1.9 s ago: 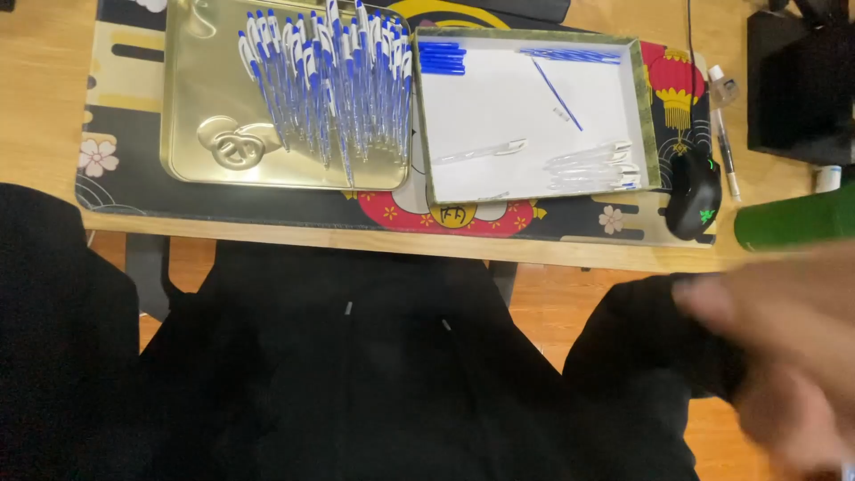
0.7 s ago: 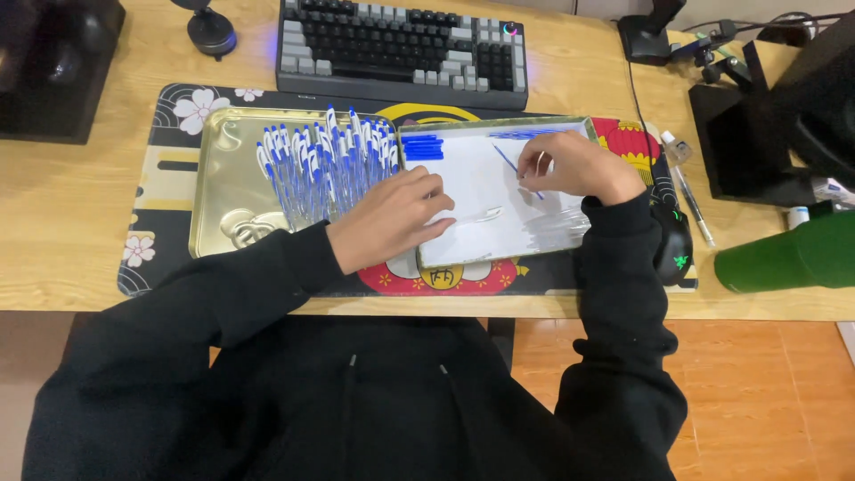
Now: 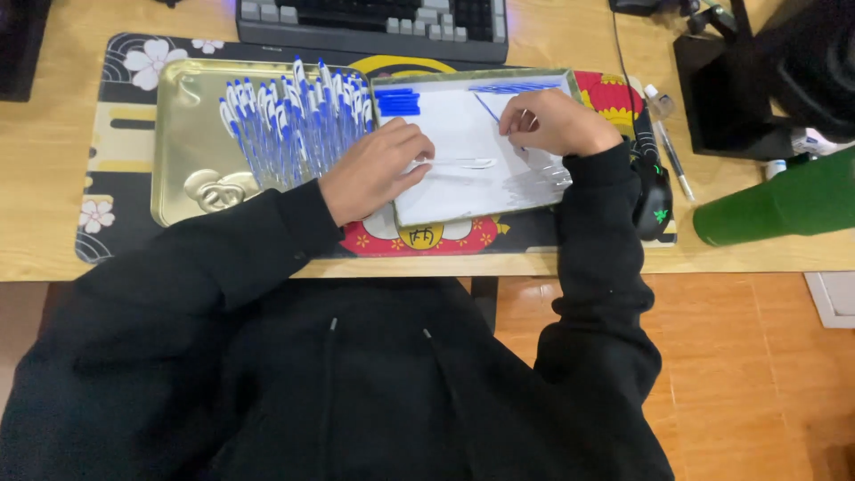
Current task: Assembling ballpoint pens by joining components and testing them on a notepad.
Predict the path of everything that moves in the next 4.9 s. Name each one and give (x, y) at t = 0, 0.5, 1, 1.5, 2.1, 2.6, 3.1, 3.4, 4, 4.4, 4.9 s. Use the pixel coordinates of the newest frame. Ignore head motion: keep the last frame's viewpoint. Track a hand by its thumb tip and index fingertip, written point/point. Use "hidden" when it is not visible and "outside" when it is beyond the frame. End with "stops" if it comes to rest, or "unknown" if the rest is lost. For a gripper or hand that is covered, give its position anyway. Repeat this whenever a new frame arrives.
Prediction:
clear pen barrel with white clip: (454, 163) (455, 156) (455, 153) (439, 116) (441, 117) (443, 120) (447, 118) (444, 119) (444, 123) (444, 119) (435, 86)
thin blue ink refill: (494, 116) (494, 116) (494, 116) (494, 116) (494, 116) (494, 116) (494, 116) (496, 120) (499, 130) (513, 123) (520, 93)
left hand: (422, 168)/(427, 161) (427, 164)/(427, 157) (428, 163)/(427, 155) (417, 132)/(418, 124) (420, 134)/(419, 126) (422, 140)/(424, 127) (420, 134)/(424, 130) (421, 138)/(425, 128) (423, 142)/(426, 128) (422, 137)/(423, 126) (402, 104)/(403, 89)
right hand: (512, 142)/(507, 131) (516, 125)/(514, 117) (502, 127)/(506, 123) (492, 108)/(489, 104) (491, 106)/(488, 101) (478, 130)/(473, 107) (495, 135)/(497, 129) (495, 129)/(497, 126) (509, 135)/(502, 130) (499, 125)/(504, 121) (505, 89)/(504, 87)

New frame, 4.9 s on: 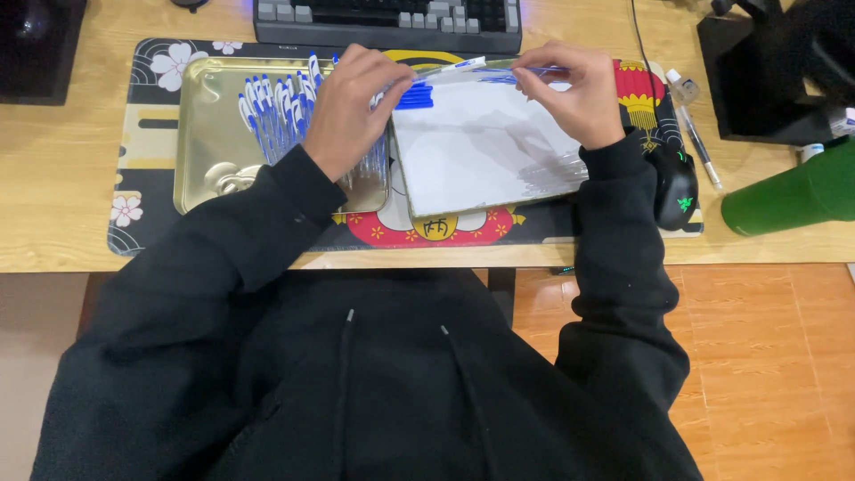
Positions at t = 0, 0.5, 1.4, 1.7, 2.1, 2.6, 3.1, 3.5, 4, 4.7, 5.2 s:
clear pen barrel with white clip: (445, 71) (427, 56) (441, 88) (437, 67) (435, 56) (434, 61) (428, 46) (429, 45) (431, 47) (430, 63) (442, 79)
thin blue ink refill: (529, 69) (524, 57) (459, 93) (441, 71) (449, 62) (471, 68) (438, 61) (443, 62) (444, 65) (446, 89) (458, 119)
blue pen plunger: hidden hidden hidden hidden hidden (414, 107) (494, 34) (508, 25) (495, 36) (479, 62) (491, 69)
left hand: (412, 89)/(413, 75) (389, 63)/(391, 54) (410, 94)/(413, 87) (405, 83)/(405, 72) (400, 70)/(400, 64) (401, 73)/(400, 68) (392, 64)/(393, 56) (392, 63)/(393, 55) (394, 64)/(395, 56) (394, 68)/(397, 59) (411, 89)/(415, 79)
right hand: (516, 70)/(514, 68) (522, 58)/(521, 54) (475, 85)/(488, 69) (547, 40)/(508, 58) (431, 107)/(419, 81) (421, 109)/(416, 98) (488, 38)/(485, 29) (501, 31)/(497, 16) (490, 40)/(482, 31) (481, 62)/(468, 78) (507, 55)/(447, 70)

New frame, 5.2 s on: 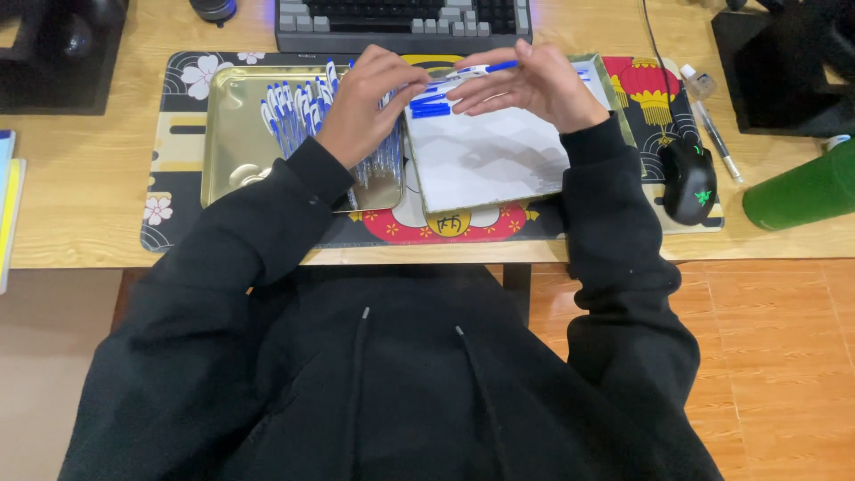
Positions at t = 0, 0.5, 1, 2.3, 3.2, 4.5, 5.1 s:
clear pen barrel with white clip: (452, 79) (453, 79) (460, 78) (334, 109) hidden hidden hidden
thin blue ink refill: (452, 79) (453, 79) (460, 78) (334, 109) hidden hidden hidden
blue pen plunger: (500, 67) (492, 67) (502, 64) (331, 68) hidden hidden hidden
clear pen barrel with white clip: hidden hidden hidden hidden (571, 164) (423, 139) (427, 70)
left hand: (423, 89)/(427, 80) (427, 96)/(432, 86) (429, 94)/(436, 88) (341, 101)/(323, 72) (346, 97)/(346, 66) (415, 148)/(427, 136) (380, 73)/(385, 63)
right hand: (514, 51)/(457, 70) (482, 66)/(463, 69) (460, 87)/(453, 77) (527, 141)/(514, 123) (556, 164)/(552, 160) (433, 145)/(435, 134) (457, 191)/(444, 160)

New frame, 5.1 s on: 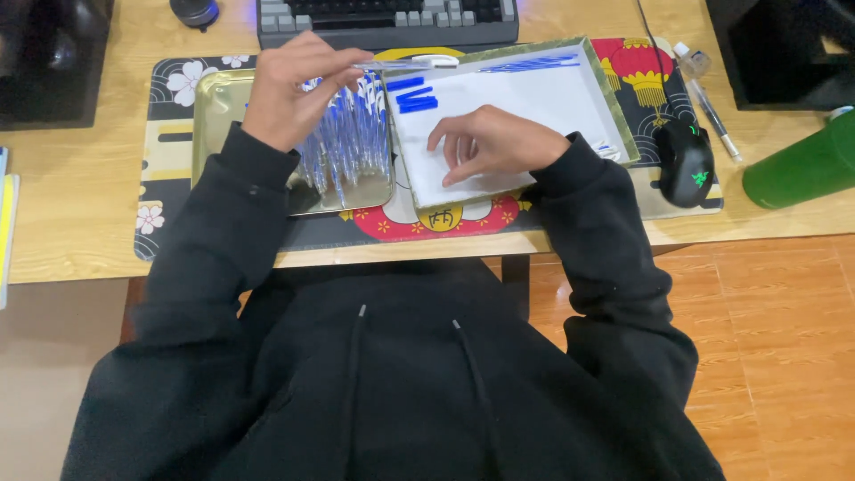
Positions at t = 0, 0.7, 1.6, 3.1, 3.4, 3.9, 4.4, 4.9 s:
clear pen barrel with white clip: (407, 63) (414, 82) (411, 84) (416, 63) (417, 61) (419, 66) stops
small metal spring: hidden (421, 194) (419, 198) (472, 58) (473, 54) (472, 59) stops
left hand: (360, 69)/(365, 59) (371, 87)/(376, 70) stops
right hand: (447, 185)/(433, 154) (424, 208)/(417, 195) (427, 205)/(419, 195) (484, 59)/(476, 51) (487, 56)/(481, 43) (474, 63)/(468, 52) (481, 60)/(476, 51) (477, 66)/(470, 55)

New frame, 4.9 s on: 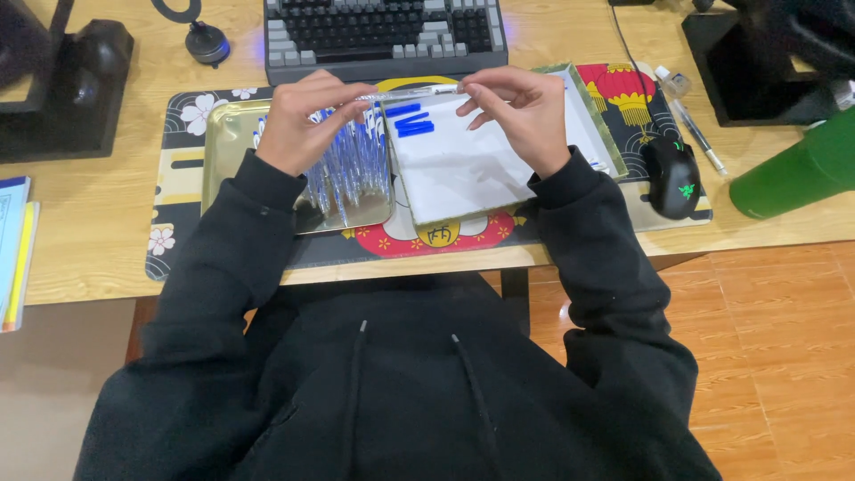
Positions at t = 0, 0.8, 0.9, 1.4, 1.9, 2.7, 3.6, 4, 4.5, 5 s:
clear pen barrel with white clip: (415, 92) (415, 89) (415, 89) (415, 93) (417, 104) (408, 66) (415, 75) stops
thin blue ink refill: hidden hidden hidden hidden hidden hidden (504, 94) (511, 113) (498, 141) (502, 98)
left hand: (367, 105)/(374, 88) (366, 103)/(371, 88) (367, 105)/(376, 90) (369, 107)/(377, 91) (374, 113)/(381, 97) (364, 95)/(375, 115) (368, 100)/(376, 115) (371, 102)/(374, 123) (369, 99)/(385, 95) (370, 102)/(375, 121)
right hand: (468, 87)/(461, 78) (472, 84)/(466, 73) (473, 83)/(467, 72) (471, 86)/(465, 76) (462, 103)/(459, 94) (495, 122)/(489, 99) (502, 120)/(505, 92) (512, 115)/(504, 108) (480, 144)/(493, 138) (485, 93)/(487, 86)

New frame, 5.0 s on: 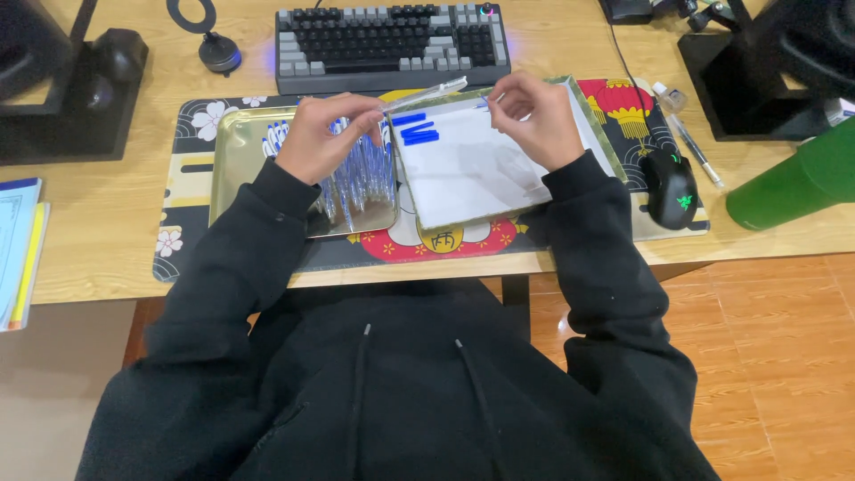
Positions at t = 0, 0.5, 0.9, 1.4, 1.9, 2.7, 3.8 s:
clear pen barrel with white clip: (425, 94) (424, 94) (423, 93) (424, 96) (424, 99) (423, 117) (418, 83)
thin blue ink refill: (505, 112) (509, 95) (525, 84) (518, 95) (516, 97) (505, 113) (423, 79)
right hand: (489, 107)/(492, 100) (494, 92)/(487, 84) (514, 79)/(506, 74) (510, 89)/(500, 88) (504, 93)/(496, 92) (496, 110)/(488, 112) (428, 118)/(417, 101)

